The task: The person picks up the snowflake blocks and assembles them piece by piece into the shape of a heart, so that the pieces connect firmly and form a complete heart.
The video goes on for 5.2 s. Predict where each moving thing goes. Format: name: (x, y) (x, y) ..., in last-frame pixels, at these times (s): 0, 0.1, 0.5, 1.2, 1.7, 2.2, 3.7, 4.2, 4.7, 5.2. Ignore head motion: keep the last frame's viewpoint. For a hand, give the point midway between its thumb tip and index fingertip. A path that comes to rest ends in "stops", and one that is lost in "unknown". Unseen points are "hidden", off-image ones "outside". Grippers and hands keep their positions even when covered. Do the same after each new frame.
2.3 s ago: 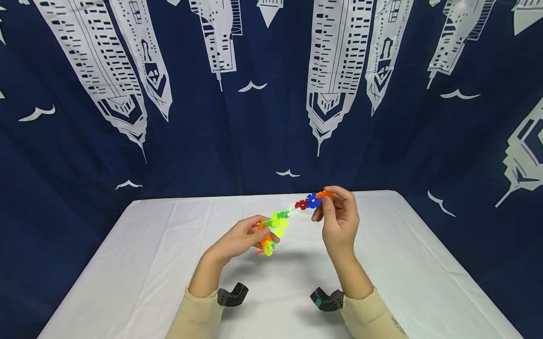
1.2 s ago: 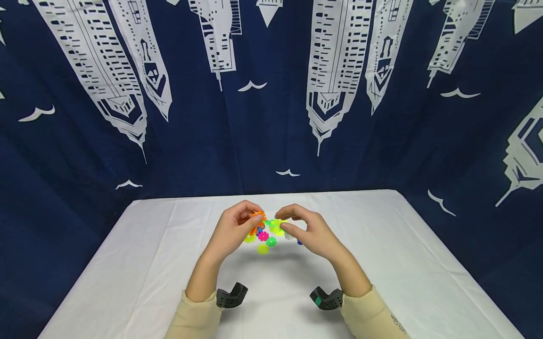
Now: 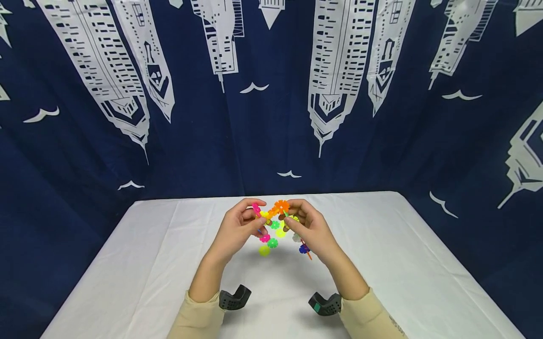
multicolored snowflake block chain: (287, 215) (288, 215) (298, 219) (307, 228) (308, 228) (307, 228) (306, 228) (305, 229) stops
pink snowflake block: (265, 238) (265, 238) (265, 238) (265, 238) (265, 238) (265, 239) (273, 214) (277, 214) stops
left hand: (272, 212) (273, 213) (284, 216) (272, 224) (270, 233) (269, 238) (275, 212) (278, 211) (280, 215) (280, 218)
right hand: (290, 213) (288, 213) (288, 215) (297, 212) (296, 211) (294, 213) (288, 219) (286, 223) stops

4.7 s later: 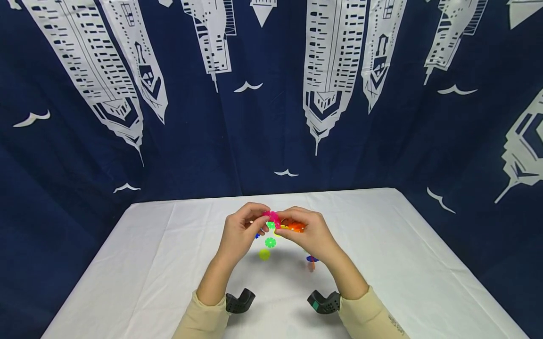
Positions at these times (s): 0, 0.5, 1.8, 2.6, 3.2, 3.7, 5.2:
multicolored snowflake block chain: (300, 229) (298, 230) (297, 230) (300, 239) stops
pink snowflake block: (272, 218) (272, 218) (275, 214) (285, 209) stops
light blue snowflake block: (257, 228) (257, 228) (257, 228) (257, 228) (257, 228) (258, 230) (269, 216)
left hand: (276, 215) (275, 218) (280, 214) (261, 211) (258, 230) (263, 231) (275, 216)
right hand: (280, 224) (279, 225) (281, 218) (294, 209) stops

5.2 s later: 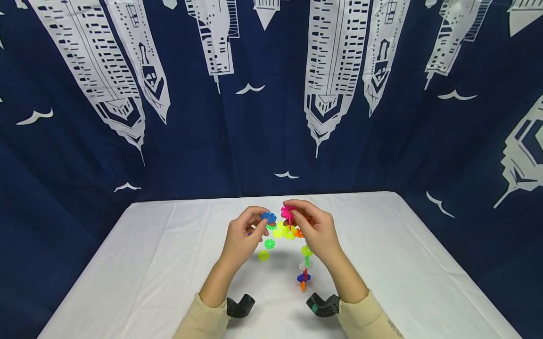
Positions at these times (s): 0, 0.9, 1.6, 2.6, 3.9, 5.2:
multicolored snowflake block chain: (303, 242) (304, 250) (302, 258) (298, 251) (300, 237) (301, 238)
pink snowflake block: (288, 213) (284, 218) (283, 222) (279, 217) (300, 212) (297, 217)
light blue snowflake block: (269, 218) (272, 219) (274, 224) (273, 219) (287, 210) (284, 216)
left hand: (275, 218) (276, 219) (278, 223) (277, 219) (255, 223) (254, 233)
right hand: (294, 208) (288, 218) (289, 223) (283, 218) (294, 210) (291, 215)

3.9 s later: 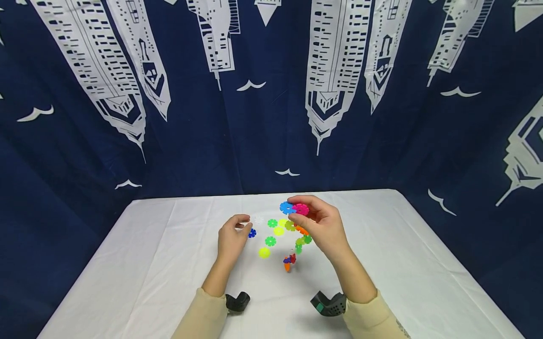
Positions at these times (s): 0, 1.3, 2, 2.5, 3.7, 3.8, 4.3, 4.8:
pink snowflake block: (301, 210) (298, 215) (298, 215) (297, 218) (297, 221) (299, 219) (306, 216) (307, 214)
light blue snowflake block: (288, 208) (285, 214) (285, 215) (283, 218) (285, 222) (286, 220) (293, 215) (294, 215)
dark blue snowflake block: (252, 233) (249, 231) (256, 210) (269, 217) (272, 219) (273, 218) (281, 214) (282, 211)
left hand: (256, 221) (255, 231) (264, 210) (276, 217) (281, 221) (278, 217) (260, 209) (262, 212)
right hand: (295, 208) (292, 212) (290, 214) (290, 218) (286, 222) (287, 221) (293, 216) (296, 214)

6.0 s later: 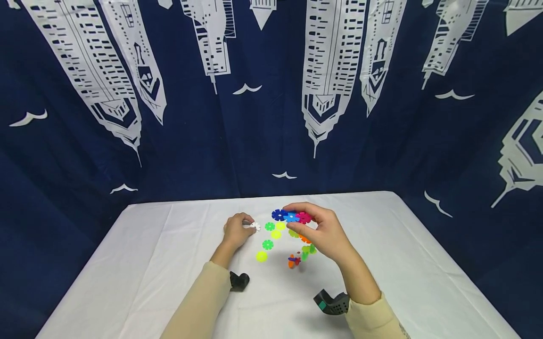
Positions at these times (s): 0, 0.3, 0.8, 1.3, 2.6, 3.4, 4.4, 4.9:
multicolored snowflake block chain: (304, 238) (304, 239) (304, 238) (305, 239) (301, 241) (299, 243) (296, 249) (296, 249)
pink snowflake block: (304, 218) (304, 218) (305, 217) (305, 216) (306, 222) (304, 229) (302, 235) (301, 234)
light blue snowflake block: (292, 218) (292, 219) (292, 218) (293, 217) (294, 222) (293, 228) (291, 235) (289, 232)
dark blue snowflake block: (278, 216) (280, 215) (280, 215) (281, 214) (282, 219) (282, 223) (280, 229) (278, 228)
white snowflake block: (255, 226) (255, 224) (256, 215) (263, 215) (267, 221) (268, 222) (264, 227) (264, 225)
left hand: (260, 226) (257, 224) (259, 209) (273, 214) (279, 222) (279, 223) stops
right hand: (291, 218) (292, 218) (293, 217) (293, 217) (291, 222) (287, 226) (282, 232) (280, 230)

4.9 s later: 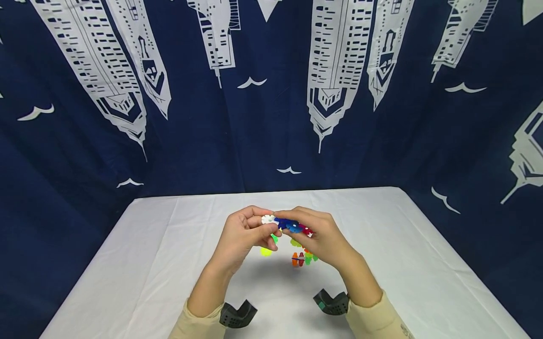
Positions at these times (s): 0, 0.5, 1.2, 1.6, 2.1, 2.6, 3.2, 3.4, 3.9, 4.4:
multicolored snowflake block chain: (301, 245) (304, 247) (308, 244) (315, 244) stops
pink snowflake block: (306, 230) (309, 224) (311, 221) (316, 220) stops
light blue snowflake block: (294, 228) (295, 222) (300, 219) hidden hidden hidden hidden hidden (308, 220) (309, 223)
dark blue snowflake block: (283, 223) (283, 217) (290, 215) (298, 215) (299, 213) (299, 213) (298, 214) (298, 215) stops
white snowflake block: (269, 220) (269, 216) (277, 214) (284, 215) (286, 212) (286, 213) (285, 215) (286, 216) stops
yellow snowflake block: (266, 251) (266, 251) (266, 251) (266, 251) (266, 251) (266, 251) (267, 252) (266, 251) (263, 227) (272, 220)
left hand: (282, 222) (282, 216) (285, 214) (287, 216) (273, 225) (275, 243) (273, 251) (271, 248) (267, 222) (272, 214)
right hand: (285, 226) (288, 220) (291, 217) (294, 217) (295, 214) (296, 214) (295, 216) (295, 217) (294, 217) (293, 221)

